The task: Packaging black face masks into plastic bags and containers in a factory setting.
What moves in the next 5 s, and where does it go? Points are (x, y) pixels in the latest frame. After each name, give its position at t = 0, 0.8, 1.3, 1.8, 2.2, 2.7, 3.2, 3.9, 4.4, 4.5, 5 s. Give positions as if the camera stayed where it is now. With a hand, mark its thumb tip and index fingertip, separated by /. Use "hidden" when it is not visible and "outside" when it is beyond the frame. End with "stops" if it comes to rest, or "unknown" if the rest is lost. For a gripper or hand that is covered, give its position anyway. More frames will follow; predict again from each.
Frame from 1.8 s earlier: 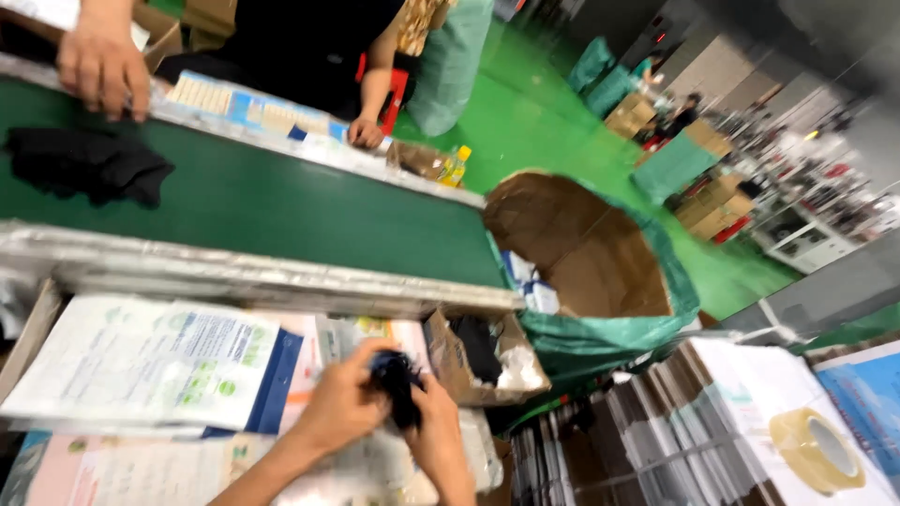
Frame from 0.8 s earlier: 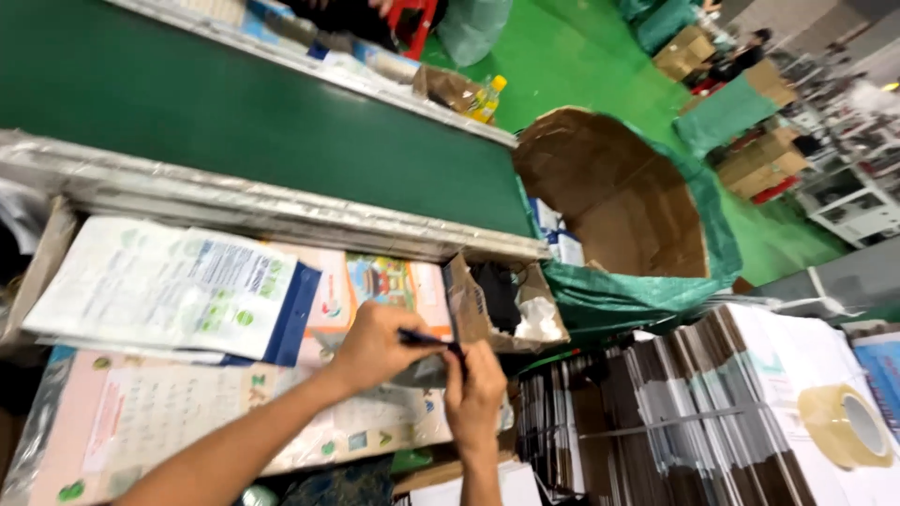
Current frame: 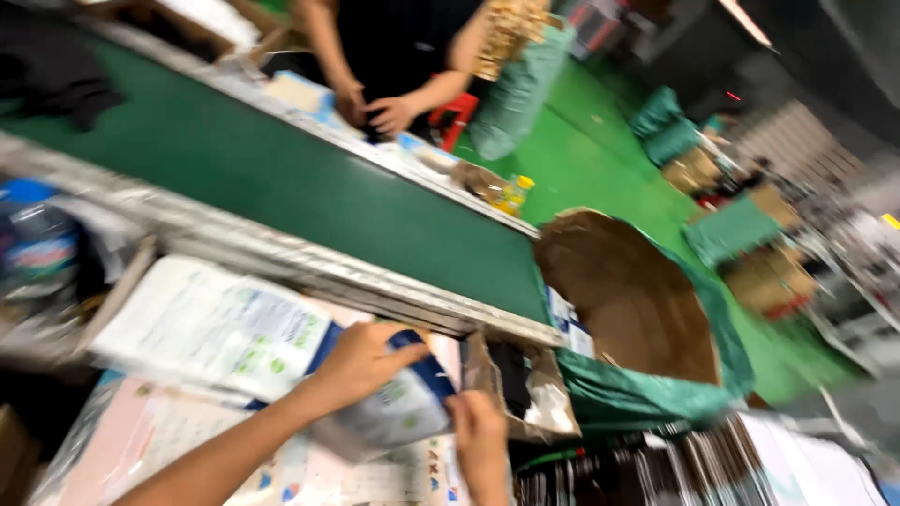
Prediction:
white and blue plastic mask bag: hidden (262, 338) (288, 370) (283, 373) (285, 368) (286, 374) (278, 372) (282, 373) (306, 377) (297, 380) (327, 407)
left hand: (416, 346)/(409, 339) (305, 371)/(307, 365) (341, 400)/(331, 395) (338, 398)/(332, 389) (344, 398)/(342, 389) (344, 397)/(343, 390) (348, 381)/(349, 381) (331, 383)/(327, 384) (327, 359)/(324, 365) (350, 377)/(346, 372) (209, 160)/(171, 78)
right hand: (461, 400)/(464, 397) (319, 387)/(316, 366) (347, 425)/(346, 407) (346, 427)/(345, 407) (348, 427)/(350, 413) (349, 430)/(352, 416) (349, 432)/(352, 418) (355, 415)/(360, 399) (366, 399)/(370, 406) (366, 398)/(373, 399) (393, 397)/(413, 381)

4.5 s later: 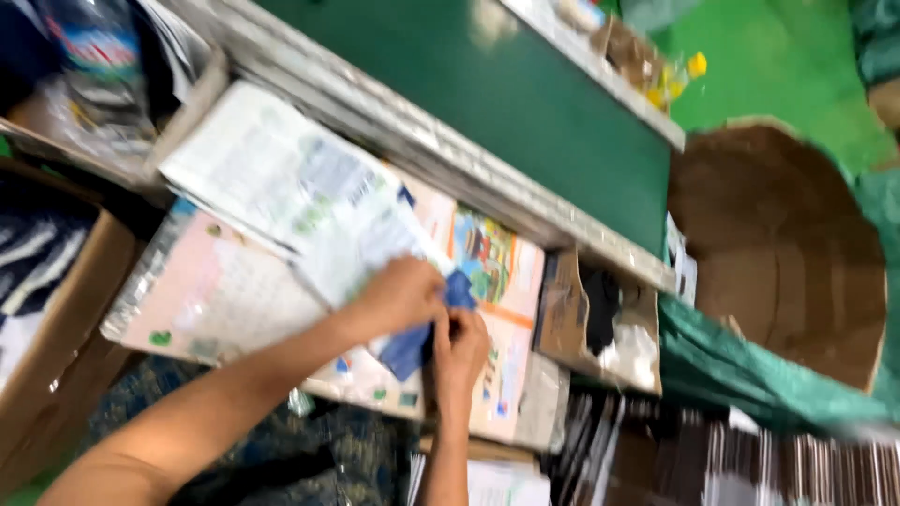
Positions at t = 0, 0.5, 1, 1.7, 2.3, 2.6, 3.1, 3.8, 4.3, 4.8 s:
white and blue plastic mask bag: (382, 274) (403, 302) (484, 299) (475, 311) (475, 311) (475, 311) (475, 311) (463, 334) (481, 334) (463, 418)
stack of black face masks: hidden outside outside (563, 355) (485, 413) (484, 419) (546, 434) (512, 404) (530, 385) hidden
left hand: (436, 292)/(433, 285) outside outside (415, 315)/(429, 280) (476, 440)/(504, 385) (466, 437)/(510, 390) (537, 350)/(546, 339) (487, 377)/(486, 377) (528, 419)/(555, 382) (497, 435)/(516, 397)
right hand: (445, 316)/(452, 318) (468, 317)/(494, 308) (475, 312)/(489, 302) (559, 357)/(590, 344) (461, 428)/(503, 395) (454, 426)/(513, 384) (516, 444)/(532, 428) (505, 414)/(515, 396) (521, 386)/(532, 373) (507, 439)/(507, 421)

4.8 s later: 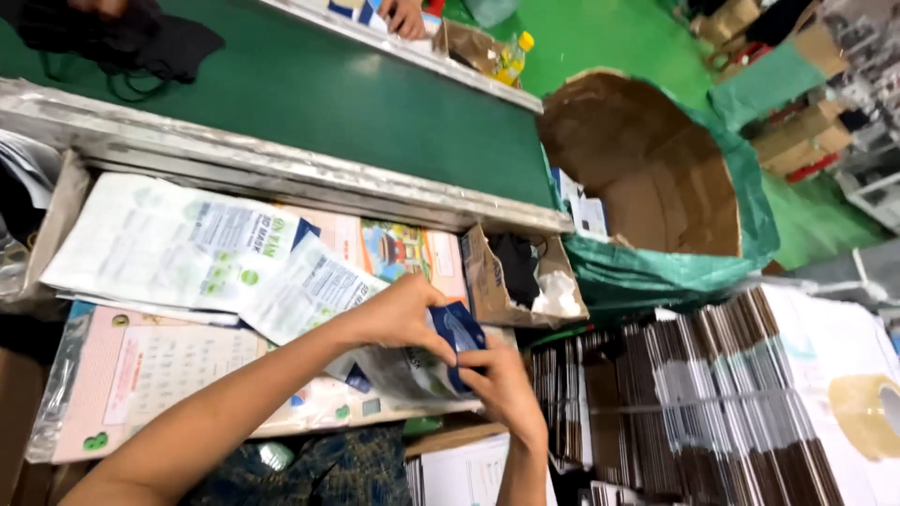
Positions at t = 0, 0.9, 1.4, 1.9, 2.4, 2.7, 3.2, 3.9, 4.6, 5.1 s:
white and blue plastic mask bag: (419, 358) (431, 341) (703, 142) hidden hidden hidden hidden hidden hidden hidden
white and blue plastic mask bag: (312, 298) (312, 298) (326, 282) (328, 287) (324, 277) (286, 229) (266, 247) stops
stack of black face masks: hidden hidden hidden hidden hidden hidden outside (201, 1) (478, 309) (404, 282)
left hand: (449, 358)/(457, 325) (446, 313)/(445, 309) (395, 326)/(384, 305) (393, 318)/(383, 302) (351, 276)/(350, 276) (362, 264)/(354, 248) (278, 150)/(269, 130) (193, 44)/(189, 28) (317, 272)/(336, 259) (394, 313)/(391, 298)
right hand: (467, 367)/(462, 352) (469, 328)/(477, 322) (628, 270)/(598, 255) (400, 298)/(409, 305) (404, 292)/(407, 293) (378, 255)/(382, 257) (397, 252)/(393, 261) (416, 254)/(416, 246) (471, 281)/(481, 258) (429, 316)/(497, 275)

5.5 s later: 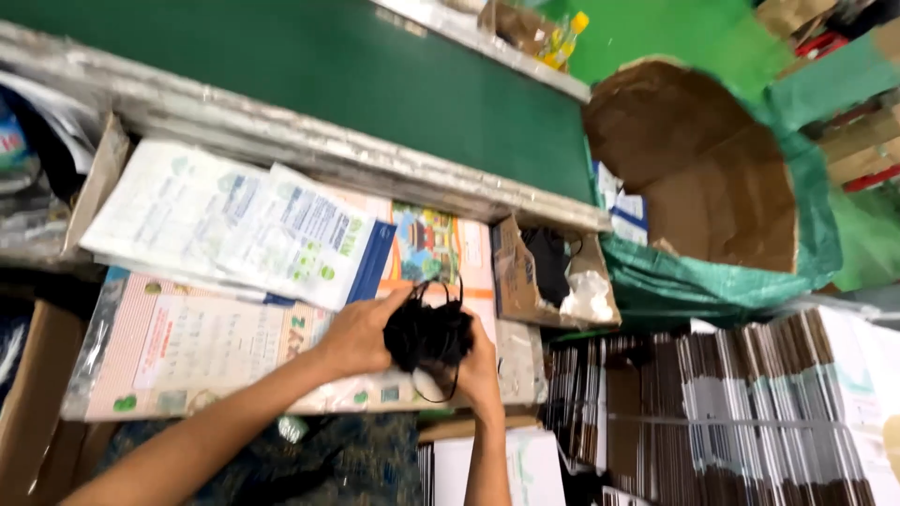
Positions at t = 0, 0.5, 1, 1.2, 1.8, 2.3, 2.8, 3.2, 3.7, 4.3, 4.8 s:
white and blue plastic mask bag: (307, 239) (307, 239) (307, 239) (307, 239) (311, 250) (395, 295) (411, 313) (410, 336) (410, 315) (627, 234) hidden
stack of black face masks: (427, 335) (436, 348) (435, 359) (429, 321) (421, 296) (435, 302) hidden hidden hidden hidden hidden
white and blue plastic mask bag: hidden hidden hidden hidden hidden hidden (330, 265) (330, 265) (330, 265) (350, 282) (359, 282)
left hand: (405, 349)/(408, 291) (428, 352)/(432, 294) (408, 362)/(469, 318) (411, 311)/(426, 273) (363, 262)/(362, 263) (393, 283)/(408, 224) (436, 334)/(450, 278) (447, 323)/(448, 302) (409, 220)/(408, 243) (406, 317)/(393, 300) (393, 299)/(390, 292)
right hand: (423, 353)/(448, 312) (434, 345)/(451, 300) (415, 345)/(447, 285) (419, 340)/(436, 314) (405, 311)/(417, 284) (423, 301)/(433, 280) (429, 324)/(432, 311) (472, 325)/(471, 312) (498, 322)/(499, 320) (436, 301)/(436, 304) (412, 291)/(417, 282)

